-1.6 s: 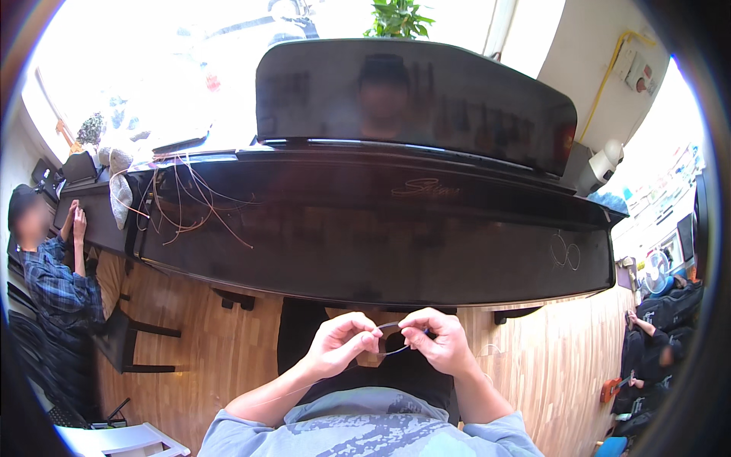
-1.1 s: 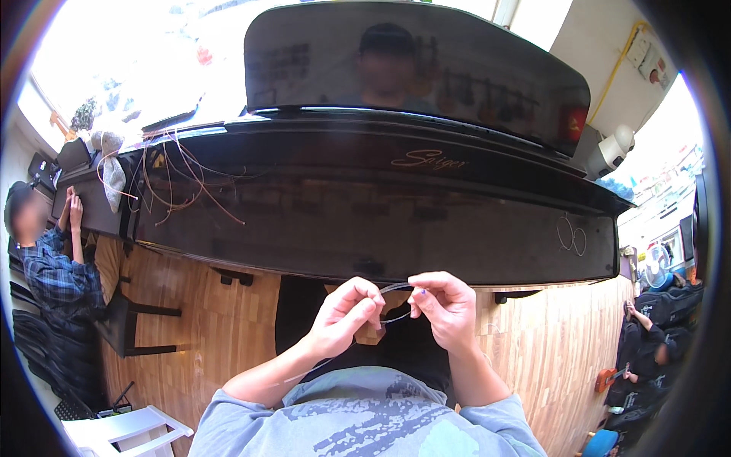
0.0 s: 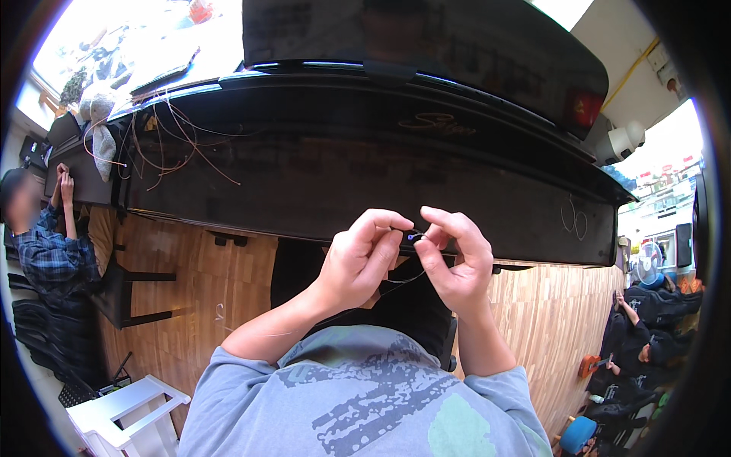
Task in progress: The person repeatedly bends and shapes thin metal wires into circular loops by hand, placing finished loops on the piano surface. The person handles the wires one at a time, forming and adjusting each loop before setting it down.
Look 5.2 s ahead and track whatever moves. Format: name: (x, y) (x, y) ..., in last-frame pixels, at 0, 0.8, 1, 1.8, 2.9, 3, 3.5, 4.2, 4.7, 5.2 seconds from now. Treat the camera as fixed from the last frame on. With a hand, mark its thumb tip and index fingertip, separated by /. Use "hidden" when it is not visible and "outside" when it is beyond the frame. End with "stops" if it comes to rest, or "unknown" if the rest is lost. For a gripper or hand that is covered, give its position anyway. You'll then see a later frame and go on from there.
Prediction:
thin metal wire with blue ball end: (402, 256) (399, 266) (396, 260) (394, 267) (405, 265) (405, 264) (416, 278) (399, 231) (460, 263) (433, 250)
left hand: (393, 235)/(403, 226) (390, 240)/(397, 236) (383, 230)/(391, 229) (389, 235)/(399, 233) (394, 249)/(400, 248) (388, 247)/(398, 255) (400, 273)/(403, 283) (340, 271)/(338, 286) (368, 293)/(377, 300) (366, 280)/(378, 272)
right hand: (420, 242)/(423, 216) (434, 240)/(435, 231) (440, 241)/(443, 224) (404, 264)/(403, 242) (460, 234)/(455, 227) (461, 234)/(457, 226) (434, 253)/(436, 226) (488, 230)/(473, 211) (525, 200)/(515, 181) (550, 202)/(535, 182)

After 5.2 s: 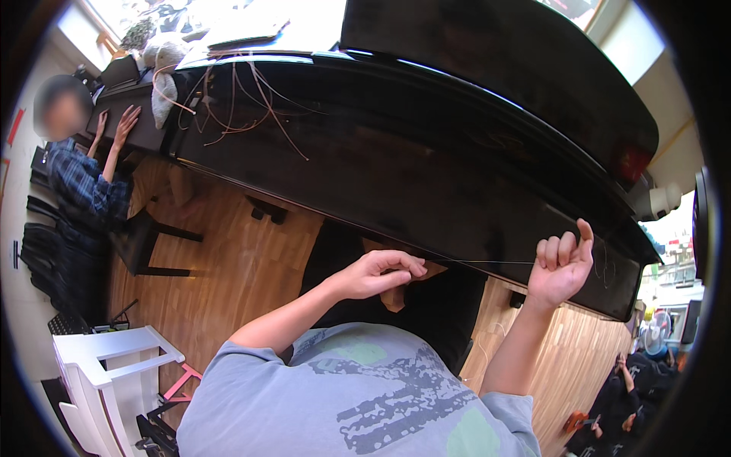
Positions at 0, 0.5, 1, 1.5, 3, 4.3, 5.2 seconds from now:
thin metal wire with blue ball end: (480, 262) (429, 184) (364, 201) (290, 140) (251, 71) hidden hidden
thin coiled silver wire: (601, 262) (601, 262) hidden hidden hidden (605, 259) (489, 157)
left hand: (410, 278)/(422, 272) (353, 231)/(368, 210) (338, 215)/(354, 225) (268, 215)/(294, 222) (245, 99)/(252, 99) (437, 214)/(440, 212) (471, 158)/(477, 140)
right hand: (590, 239)/(581, 218) (492, 195)/(482, 205) (401, 223)/(404, 221) (377, 100)/(391, 99) (273, 7)/(270, 7) (596, 258)/(606, 260) (492, 172)/(490, 166)

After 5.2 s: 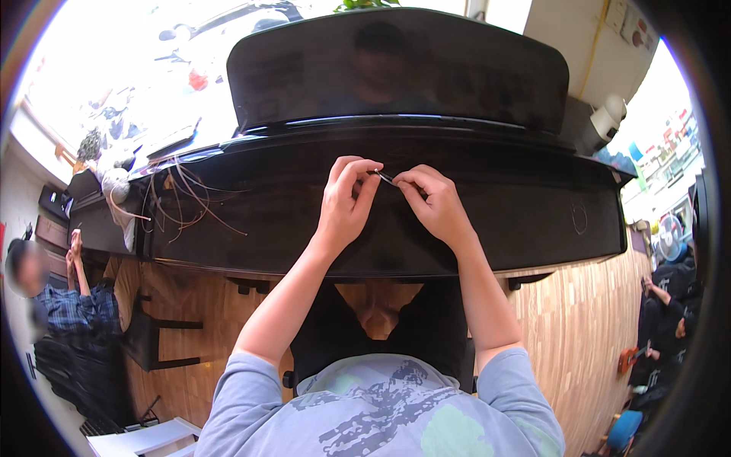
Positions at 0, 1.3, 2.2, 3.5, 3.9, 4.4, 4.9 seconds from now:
thin coiled silver wire: (386, 179) (382, 215) (395, 204) (388, 212) (388, 220) (388, 216) (392, 206)
left hand: (379, 185)/(377, 167) (381, 204)/(383, 198) (369, 196)/(361, 178) (379, 201)/(384, 193) (383, 209)/(390, 202) (384, 208)/(380, 179) (381, 201)/(371, 185)
right hand: (406, 189)/(401, 184) (399, 203)/(391, 188) (412, 197)/(406, 183) (406, 202)/(398, 191) (405, 202)/(397, 192) (406, 201)/(398, 190) (414, 198)/(407, 191)

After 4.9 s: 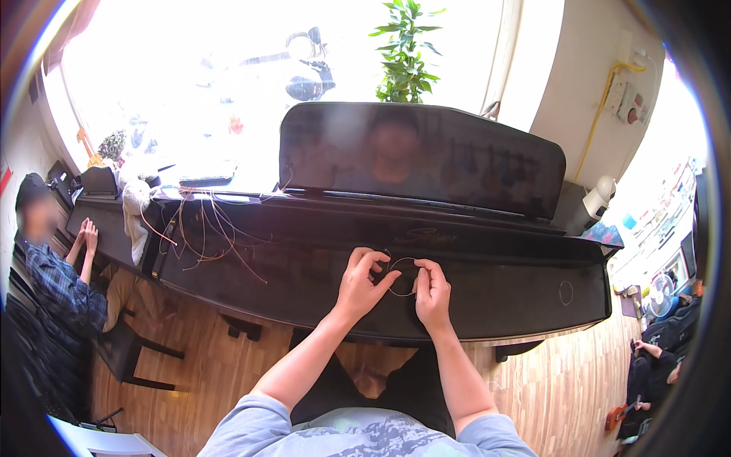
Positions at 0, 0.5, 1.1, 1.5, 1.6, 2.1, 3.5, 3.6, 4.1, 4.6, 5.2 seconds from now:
thin coiled silver wire: (402, 276) (402, 276) (399, 286) (396, 289) (399, 286) (398, 286) (398, 291) (400, 290) (402, 287) (411, 274) (407, 314)
left hand: (393, 271)/(387, 256) (391, 269)/(395, 260) (402, 284)/(402, 269) (398, 279)/(394, 265) (397, 275)/(392, 261) (401, 283)/(404, 280) (394, 279)/(395, 269) (396, 282)/(398, 272) (384, 277)/(392, 261) (382, 267)/(371, 249) (395, 320)/(401, 319)
right hand: (422, 271)/(416, 265) (419, 270)/(415, 258) (413, 273)/(403, 264) (412, 274)/(404, 264) (416, 272)/(409, 263) (410, 279)/(404, 267) (406, 283)/(400, 284) (407, 279)/(401, 280) (415, 274)/(407, 269) (430, 269)/(421, 267) (417, 297)/(413, 292)

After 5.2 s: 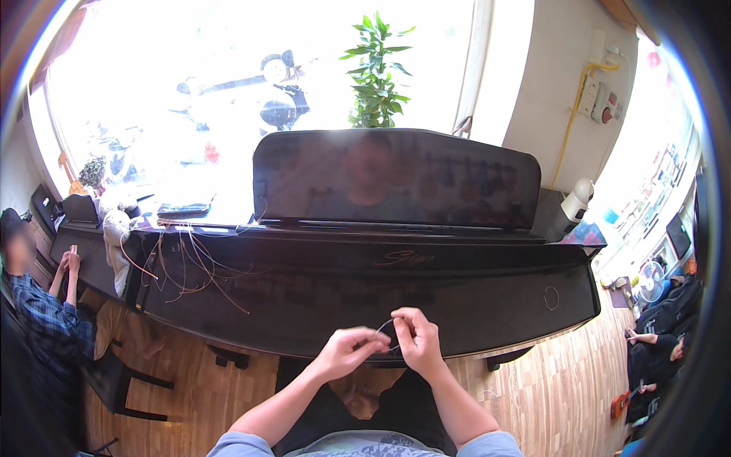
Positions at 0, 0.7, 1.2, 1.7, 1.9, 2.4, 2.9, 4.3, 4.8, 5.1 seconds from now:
thin coiled silver wire: (391, 336) (383, 353) (387, 360) (386, 326) (383, 316) (394, 320) (400, 335) (400, 325) (396, 320) (391, 311)
left hand: (379, 343)/(385, 341) (353, 358)/(371, 358) (387, 378)/(392, 369) (385, 351)/(385, 348) (384, 337)/(386, 331) (388, 342)/(390, 340) (386, 354)/(391, 352) (373, 335)/(375, 332) (378, 343)/(376, 342) (382, 335)/(382, 337)
right hand: (399, 319)/(395, 315) (400, 344)/(389, 349) (402, 351)/(397, 345) (399, 342)/(405, 324) (406, 336)/(410, 316) (399, 337)/(394, 331) (406, 343)/(404, 334) (397, 350)/(398, 330) (396, 347)/(402, 340) (390, 342)/(413, 320)

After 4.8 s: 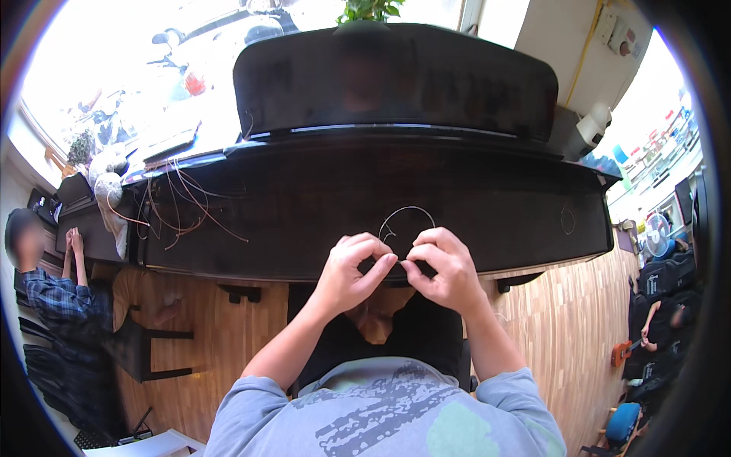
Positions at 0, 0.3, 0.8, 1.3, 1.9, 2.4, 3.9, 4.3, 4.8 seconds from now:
thin coiled silver wire: (407, 233) (401, 222) (394, 220) (392, 234) (401, 241) (401, 233) (413, 256) (418, 261) (418, 264)
left hand: (389, 260)/(386, 259) (392, 250)/(392, 253) (381, 241)/(386, 253) (395, 245)/(397, 250) (392, 252)/(390, 254) (384, 242)/(381, 246) (392, 244)/(388, 250) (407, 255)/(406, 272) (411, 261)/(411, 277)
right hand: (409, 263)/(415, 256) (402, 259)/(426, 233) (414, 249)/(414, 246) (411, 252)/(406, 244) (415, 244)/(409, 230) (424, 233)/(421, 210) (433, 262)/(415, 244) (436, 254)/(425, 244) (419, 267)/(412, 258)

